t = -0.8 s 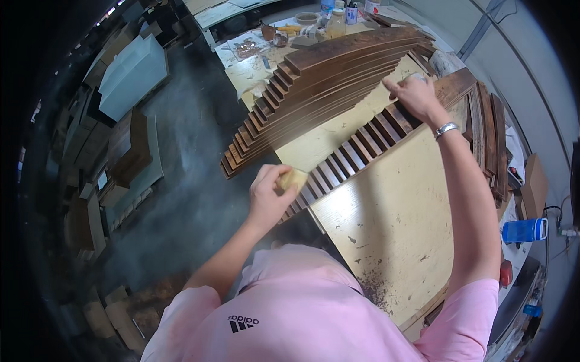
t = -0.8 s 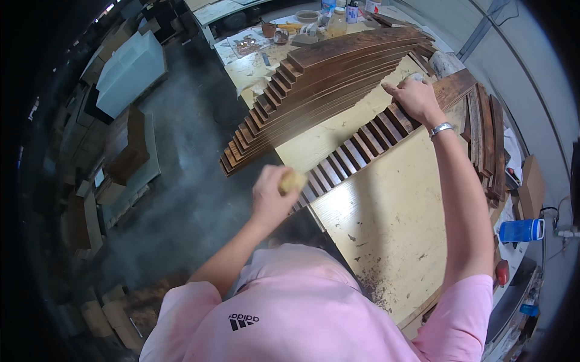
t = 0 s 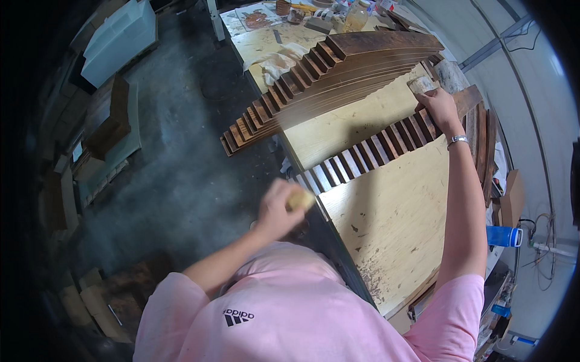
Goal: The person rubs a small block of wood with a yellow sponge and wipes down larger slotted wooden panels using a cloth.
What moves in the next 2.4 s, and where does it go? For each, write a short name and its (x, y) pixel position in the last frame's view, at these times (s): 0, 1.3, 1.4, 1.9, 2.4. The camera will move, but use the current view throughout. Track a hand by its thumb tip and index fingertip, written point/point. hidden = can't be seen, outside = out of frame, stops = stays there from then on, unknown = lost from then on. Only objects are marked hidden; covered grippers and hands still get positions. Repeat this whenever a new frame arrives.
yellow sponge block: (301, 199) (279, 213) (268, 186) (270, 193) (237, 157)
left hand: (301, 205)/(299, 189) (278, 220)/(277, 205) (269, 194)/(265, 179) (269, 201)/(266, 185) (239, 163)/(231, 148)

